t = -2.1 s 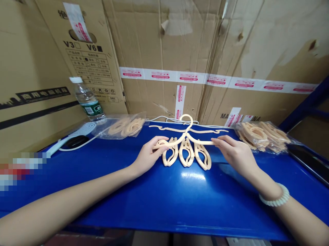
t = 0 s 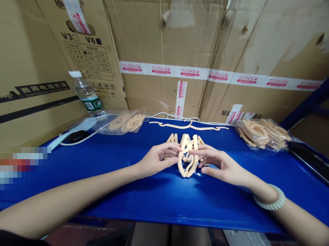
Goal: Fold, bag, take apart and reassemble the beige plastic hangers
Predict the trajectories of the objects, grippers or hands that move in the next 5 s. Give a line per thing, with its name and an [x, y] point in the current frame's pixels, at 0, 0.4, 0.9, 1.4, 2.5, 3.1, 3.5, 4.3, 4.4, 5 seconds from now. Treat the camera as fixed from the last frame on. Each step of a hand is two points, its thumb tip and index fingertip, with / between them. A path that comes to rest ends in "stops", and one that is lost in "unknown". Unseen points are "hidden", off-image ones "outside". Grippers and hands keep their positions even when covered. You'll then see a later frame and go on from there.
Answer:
beige folding hanger: [188, 159] [189, 157] [216, 147] [220, 157] [211, 149] stops
beige folding hanger: [189, 126] [189, 126] [189, 126] [189, 126] [189, 126] [189, 126] [189, 126] [199, 117] [197, 118] [184, 129]
beige folding hanger: [172, 141] [172, 141] [172, 141] [172, 141] [167, 146] stops
left hand: [179, 159]/[181, 152] [177, 161]/[184, 149] [173, 167]/[187, 151] [178, 180]/[188, 162] [170, 147]/[173, 143] [171, 150]/[175, 147] [172, 150]/[175, 148] [163, 138]/[163, 131] [161, 137]/[158, 127] [166, 141]/[165, 133]
right hand: [200, 169]/[189, 153] [201, 173]/[190, 150] [218, 150]/[209, 138] [222, 173]/[209, 144] [215, 141]/[211, 138] [216, 134]/[211, 131] [214, 131]/[208, 130] [220, 135]/[219, 133] [218, 137]/[216, 136] [211, 143]/[205, 139]

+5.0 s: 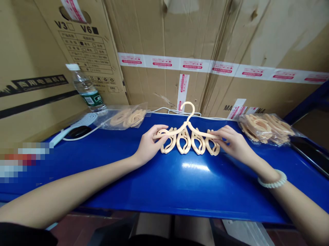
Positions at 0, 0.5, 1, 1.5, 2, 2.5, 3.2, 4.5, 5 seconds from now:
beige folding hanger: [187, 124] [189, 127] [187, 123] [189, 149] [185, 143] [187, 143] [188, 143] [228, 145] [221, 142]
left hand: [169, 136]/[168, 128] [170, 136]/[168, 129] [170, 136]/[168, 129] [176, 141]/[171, 138] [176, 144]/[170, 133] [178, 149]/[183, 140] [177, 149]/[181, 137] [179, 163]/[187, 148] [182, 170]/[186, 148]
right hand: [214, 138]/[208, 134] [225, 135]/[214, 130] [218, 133]/[215, 126] [209, 140]/[213, 134] [200, 156]/[191, 144] [199, 158]/[191, 142] [201, 156]/[192, 144] [231, 158]/[222, 145] [220, 155]/[218, 138]

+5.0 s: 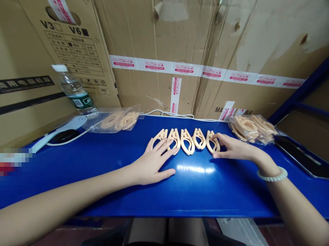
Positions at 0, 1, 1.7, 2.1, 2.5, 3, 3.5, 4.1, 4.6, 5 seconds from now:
beige folding hanger: [199, 139] [196, 125] [194, 127] stops
beige folding hanger: [212, 142] [209, 127] [207, 130] [207, 128] [207, 128] [207, 128] [206, 129] [219, 146] [207, 179] [199, 149]
beige folding hanger: [187, 142] [184, 126] stops
beige folding hanger: [174, 140] [173, 124] stops
beige folding hanger: [159, 139] [161, 124] stops
clear plastic bag: [114, 120] [114, 120] [107, 122] [112, 118] [189, 152] [192, 158] [192, 156] [189, 160] stops
left hand: [174, 171]/[179, 149] [178, 145]/[177, 129] [141, 119]/[138, 108] [139, 116]/[141, 116] [187, 169]/[183, 172] [186, 164]/[189, 166] [179, 180]/[187, 176] [175, 184]/[186, 179] stops
right hand: [211, 155]/[210, 139] [185, 146]/[182, 130] [206, 126]/[202, 126] [218, 119]/[212, 121] [212, 123]/[206, 122] [188, 161]/[180, 143] [213, 133]/[200, 122] [234, 153]/[224, 146] [244, 219]/[218, 203] [197, 171]/[195, 172]

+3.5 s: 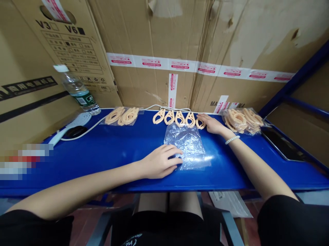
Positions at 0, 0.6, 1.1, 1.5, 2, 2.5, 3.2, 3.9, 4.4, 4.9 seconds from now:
beige folding hanger: [190, 120] [190, 120] [190, 120] [190, 120] [189, 120] [200, 127] [198, 179] [172, 140] stops
beige folding hanger: [201, 122] [211, 137] [193, 161] [190, 140] stops
clear plastic bag: [186, 146] [184, 149] [185, 148] [183, 148] [185, 150] [182, 151] [184, 152] [179, 150] [184, 153] [184, 152]
left hand: [176, 165]/[182, 162] [173, 168]/[182, 164] [173, 168]/[183, 164] [173, 168]/[183, 164] [173, 169]/[182, 162] [184, 193]/[185, 176] [183, 193]/[188, 180] [186, 197]/[191, 180] [188, 175]/[184, 158] [186, 171]/[179, 154]
right hand: [207, 125]/[196, 116] [223, 143]/[216, 137] [219, 187]/[204, 178] [190, 158]/[189, 158] [194, 126]/[187, 123] [207, 129]/[202, 126] [220, 195]/[203, 192] [171, 157]/[175, 154] [183, 118]/[174, 115] [192, 121]/[189, 121]

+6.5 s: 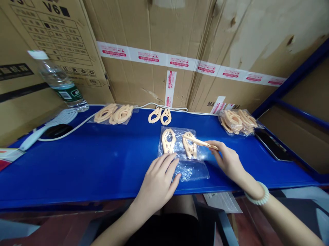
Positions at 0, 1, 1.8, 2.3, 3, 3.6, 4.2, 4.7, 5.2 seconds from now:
beige folding hanger: [198, 141] [190, 154] [189, 138] stops
beige folding hanger: [166, 117] [166, 117] [166, 117] [166, 117] [170, 120] [197, 182] [169, 140] stops
beige folding hanger: [155, 115] [155, 115] [155, 115] [155, 115] [155, 115] [155, 115] [155, 115] [153, 115] [174, 122]
left hand: [178, 172]/[180, 160] [164, 171]/[181, 153] [164, 171]/[181, 152] [171, 169]/[179, 161] [168, 172]/[173, 161] [168, 172]/[174, 154] [167, 172]/[173, 155] stops
right hand: [211, 148]/[207, 144] [194, 176]/[191, 178] [189, 153]/[188, 156] [177, 116]/[170, 114] [180, 119]/[175, 119] [223, 200]/[211, 205] [180, 158]/[176, 159] [161, 115]/[152, 112] [183, 121]/[178, 118]

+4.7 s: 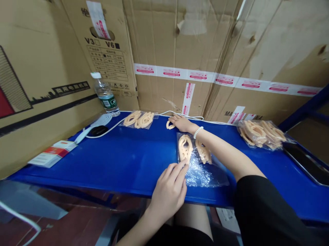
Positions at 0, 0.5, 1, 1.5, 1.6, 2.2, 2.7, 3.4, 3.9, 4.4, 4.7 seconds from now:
beige folding hanger: [185, 148] [185, 148] [185, 148] [185, 148] [185, 148] [184, 154] [176, 161] [173, 165] [173, 176] [161, 178] [130, 143]
beige folding hanger: [171, 123] [192, 131] [206, 170] [201, 150] [200, 149] [202, 155] [193, 162] [190, 164] [191, 175] [180, 179] [150, 141]
clear plastic bag: [199, 161] [197, 160] [197, 160] [198, 162] [199, 163] [201, 160] [192, 166] [187, 168] [188, 180] [178, 182] [141, 142]
left hand: [183, 179]/[191, 164] [182, 179]/[190, 163] [182, 178]/[190, 161] [180, 181]/[190, 169] [174, 180]/[187, 172] [176, 163]/[179, 164] [168, 169]/[166, 159] [165, 189]/[170, 180] [164, 198]/[168, 201] [142, 189]/[148, 193] [111, 123]/[108, 124]
right hand: [178, 123]/[170, 120] [200, 131]/[196, 127] [214, 191]/[210, 190] [215, 179]/[208, 174] [226, 183]/[214, 177] [230, 166]/[228, 172] [220, 172]/[221, 162] [209, 191]/[206, 178] [217, 204]/[210, 197] [216, 186]/[208, 195] [166, 122]/[167, 125]

